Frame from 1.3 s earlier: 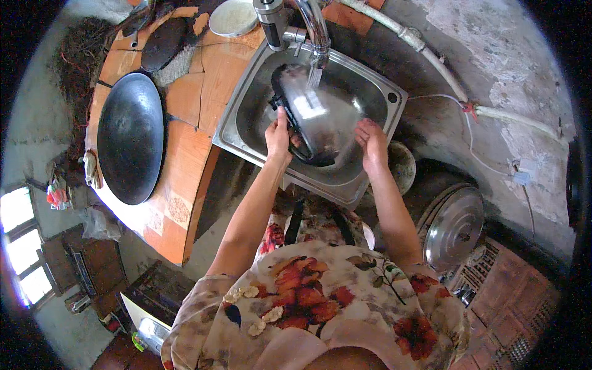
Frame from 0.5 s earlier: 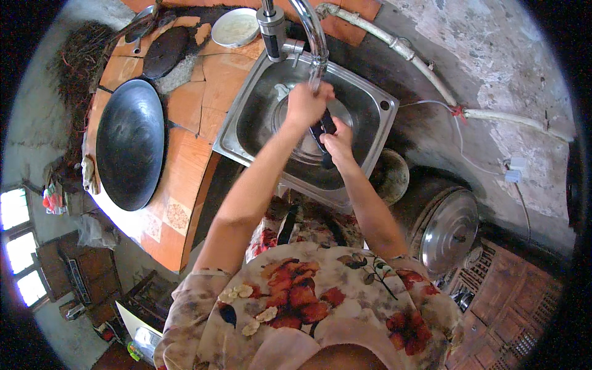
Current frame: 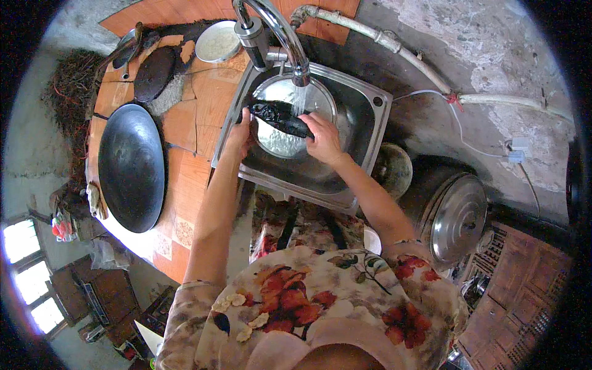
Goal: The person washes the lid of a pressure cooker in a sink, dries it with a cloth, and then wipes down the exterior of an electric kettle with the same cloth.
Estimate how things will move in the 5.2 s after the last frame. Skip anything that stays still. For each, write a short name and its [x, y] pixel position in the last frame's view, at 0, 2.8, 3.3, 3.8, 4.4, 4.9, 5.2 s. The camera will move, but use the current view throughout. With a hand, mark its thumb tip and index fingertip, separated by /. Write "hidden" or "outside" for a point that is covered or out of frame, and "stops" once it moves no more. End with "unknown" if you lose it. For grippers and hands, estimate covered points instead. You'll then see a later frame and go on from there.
steel pressure cooker lid with black handle: [291, 116] hidden hidden [326, 131] [325, 122] [343, 120] [365, 115]
left hand: [246, 110]/[254, 119] [287, 70]/[282, 78] [301, 85]/[295, 86] [363, 111]/[361, 105] [363, 144]/[364, 140] [329, 155]/[334, 147] [310, 124]/[302, 122]

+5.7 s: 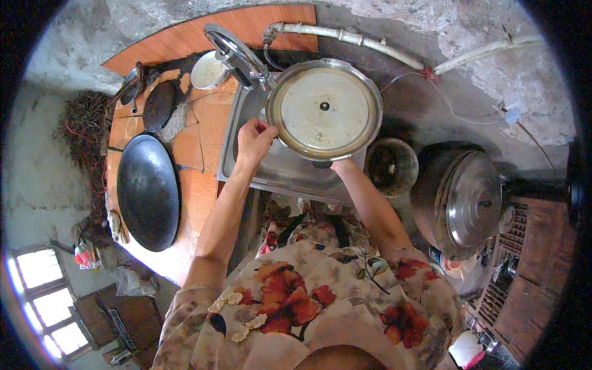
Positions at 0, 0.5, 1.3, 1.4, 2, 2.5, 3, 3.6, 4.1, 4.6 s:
steel pressure cooker lid with black handle: [325, 108] [349, 94] [348, 73] [349, 72] [364, 85] [350, 117] [306, 142] [307, 150] [306, 149] [309, 145]
left hand: [276, 130]/[272, 132] [329, 132]/[327, 127] [350, 121]/[350, 116] [353, 120]/[353, 118] [357, 129]/[359, 130] [329, 143]/[330, 145] [278, 145]/[283, 142] [262, 131]/[255, 128] [293, 130]/[279, 123] [290, 138]/[284, 116]
right hand: [341, 123]/[328, 115] [373, 104]/[361, 98] [369, 75]/[378, 77] [369, 75]/[379, 78] [383, 92]/[387, 87] [370, 117]/[370, 116] [336, 132]/[334, 115] [334, 135]/[327, 122] [330, 141]/[323, 122] [332, 136]/[320, 117]

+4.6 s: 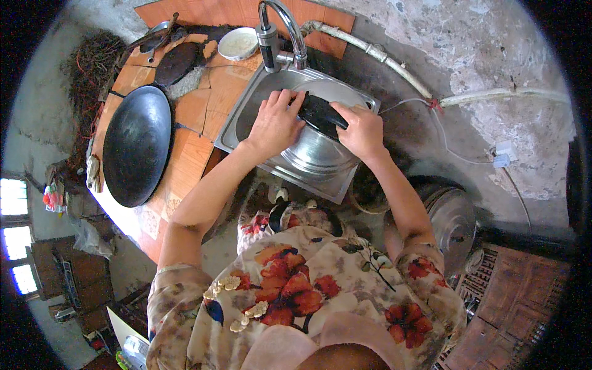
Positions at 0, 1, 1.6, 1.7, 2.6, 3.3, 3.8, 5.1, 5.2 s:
steel pressure cooker lid with black handle: [316, 129] [319, 132] [355, 119] [356, 121] [344, 116] [297, 138] [296, 153] [243, 168] [226, 184]
left hand: [302, 118]/[303, 96] [297, 110]/[297, 101] [284, 118]/[281, 121] [287, 123]/[284, 126] [288, 140]/[286, 142] [235, 177]/[239, 180] [210, 277]/[215, 277] [232, 215]/[228, 198] [218, 231]/[212, 217]
right hand: [339, 128]/[334, 106] [342, 127]/[334, 108] [378, 122]/[368, 104] [375, 120]/[366, 104] [355, 114]/[350, 101] [326, 140]/[322, 120] [322, 151]/[315, 132] [269, 143]/[263, 149] [284, 96]/[281, 102]

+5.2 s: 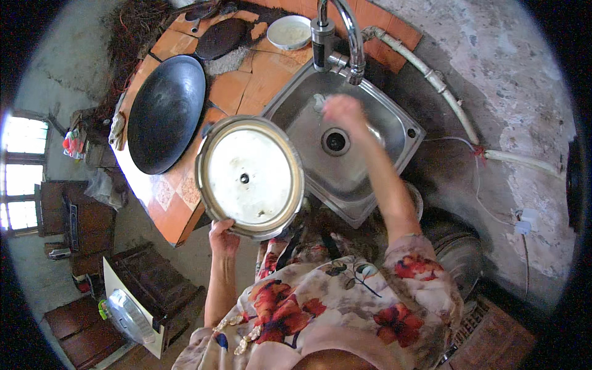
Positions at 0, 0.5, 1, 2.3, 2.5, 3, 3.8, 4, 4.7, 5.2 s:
steel pressure cooker lid with black handle: [248, 178] [212, 217] [214, 214] [210, 205] [209, 209] [208, 210] [207, 217] [209, 211] stops
small white cloth: [318, 103] [318, 103] [337, 115] [344, 120] [336, 113] [314, 139] [338, 137] [315, 140] [344, 128] [340, 110]
left hand: [229, 224]/[227, 206] [200, 263]/[200, 264] [196, 256]/[195, 257] [198, 253]/[199, 245] [195, 255]/[197, 253] [196, 255]/[197, 247] [194, 261]/[194, 255] [193, 256]/[195, 251] [195, 250]/[198, 243] [196, 252]/[199, 252]
right hand: [329, 100]/[325, 105] [348, 72]/[329, 81] [343, 105]/[335, 109] [349, 99]/[341, 105] [341, 103]/[336, 102] [315, 134]/[307, 132] [341, 132]/[340, 128] [320, 133]/[317, 131] [343, 116]/[341, 115] [357, 108]/[340, 98]

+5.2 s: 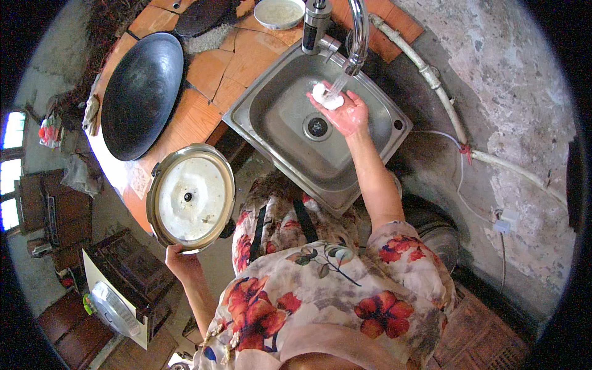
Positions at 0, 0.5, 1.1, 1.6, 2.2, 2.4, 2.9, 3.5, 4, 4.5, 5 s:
steel pressure cooker lid with black handle: [190, 197] [189, 197] [183, 199] [186, 203] [181, 212] [186, 203] [195, 187] [202, 179] [207, 176] [211, 173] [213, 174]
small white cloth: [327, 96] [329, 86] hidden hidden [322, 125] [323, 122] [325, 120] [345, 124] [349, 136] [373, 147] [367, 139]
left hand: [176, 245]/[179, 245] [178, 246]/[179, 246] [174, 248]/[175, 243] [177, 252]/[178, 243] [176, 261]/[176, 252] [179, 252]/[178, 241] [180, 240]/[178, 229] [180, 231]/[180, 228] [180, 223]/[180, 218] [180, 217]/[183, 211] [185, 216]/[187, 217]
right hand: [345, 95]/[327, 84] [331, 73]/[322, 72] [325, 92]/[318, 100] [310, 78]/[330, 98] [329, 105]/[310, 110] [332, 120]/[311, 108] [336, 118]/[330, 119] [344, 122]/[344, 114] [365, 126]/[355, 112] [355, 142]/[353, 114] [368, 129]/[359, 124]

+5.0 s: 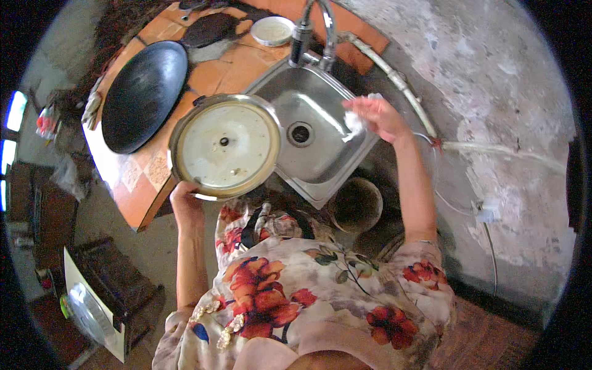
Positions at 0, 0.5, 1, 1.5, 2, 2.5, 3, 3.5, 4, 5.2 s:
steel pressure cooker lid with black handle: [225, 144] [225, 155] [160, 210] [128, 231] [126, 231] [118, 218] [114, 209] [116, 208] [112, 239] [106, 258]
small white cloth: [355, 120] [210, 155] [151, 226] [130, 258] [90, 216] [128, 252] [125, 242] [123, 234] [121, 227] [118, 263]
left hand: [191, 183]/[193, 183] [194, 197]/[197, 192] [142, 239]/[146, 240] [124, 265]/[126, 261] [124, 271]/[128, 272] [116, 254]/[118, 255] [125, 251]/[125, 240] [119, 261]/[108, 263] [126, 240]/[107, 239] [114, 270]/[107, 271]
right hand: [355, 112]/[348, 110] [208, 178]/[192, 178] [164, 235]/[158, 228] [140, 259]/[135, 262] [101, 216]/[94, 219] [126, 242]/[119, 246] [120, 201]/[117, 207] [118, 194]/[119, 174] [112, 229]/[113, 214] [135, 274]/[126, 271]

